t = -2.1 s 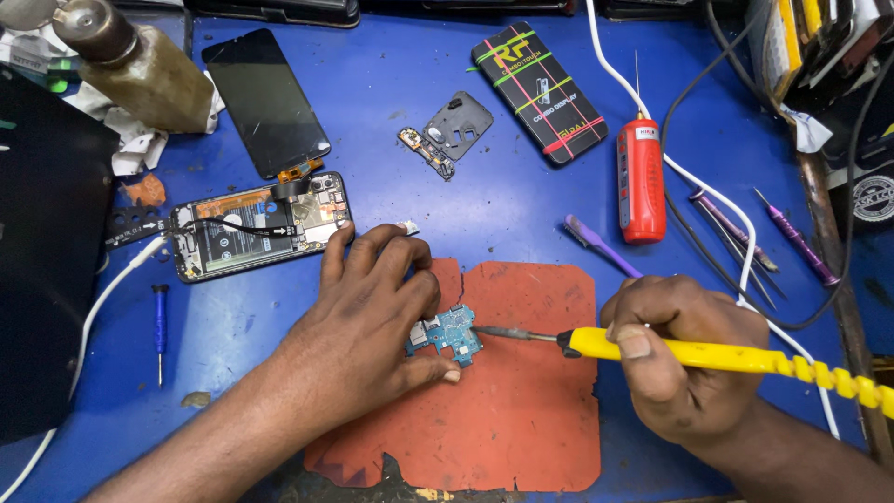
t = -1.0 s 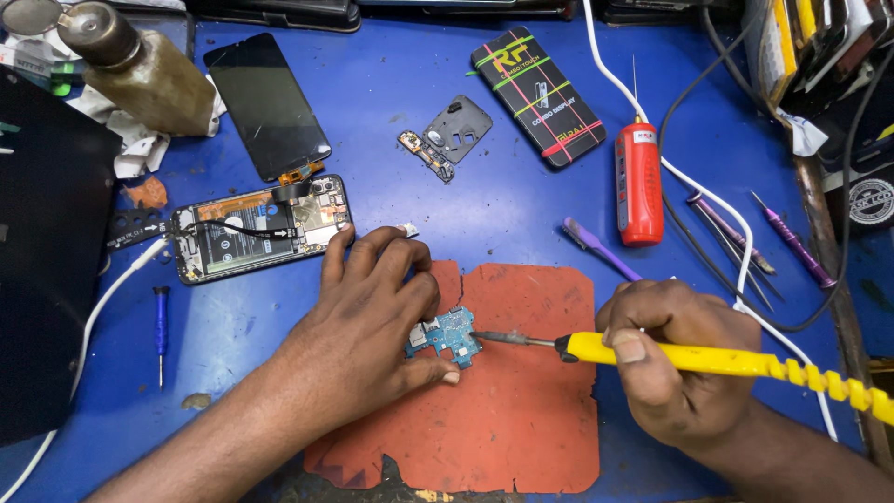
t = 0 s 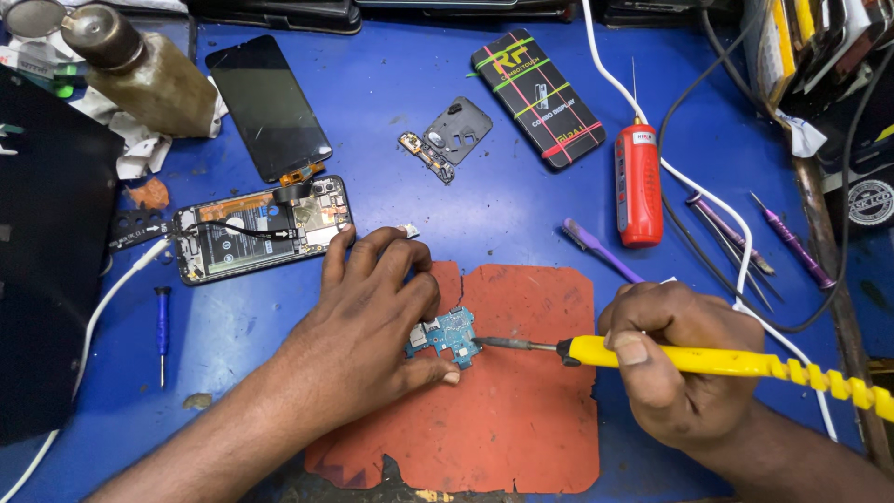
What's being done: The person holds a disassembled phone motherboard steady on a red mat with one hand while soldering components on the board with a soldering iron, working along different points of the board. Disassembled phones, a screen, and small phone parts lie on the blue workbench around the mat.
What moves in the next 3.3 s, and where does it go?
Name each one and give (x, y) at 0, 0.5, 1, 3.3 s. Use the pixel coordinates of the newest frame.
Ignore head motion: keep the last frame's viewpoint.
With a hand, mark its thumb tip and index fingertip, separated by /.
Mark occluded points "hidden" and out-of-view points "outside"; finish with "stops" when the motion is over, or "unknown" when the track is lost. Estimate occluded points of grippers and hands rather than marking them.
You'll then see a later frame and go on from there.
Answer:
yellow soldering iron: (651, 356) (649, 360) (656, 343) (690, 160)
right hand: (624, 331)/(627, 341) (624, 333)/(627, 339) (648, 318)/(643, 322) (610, 197)/(633, 197)

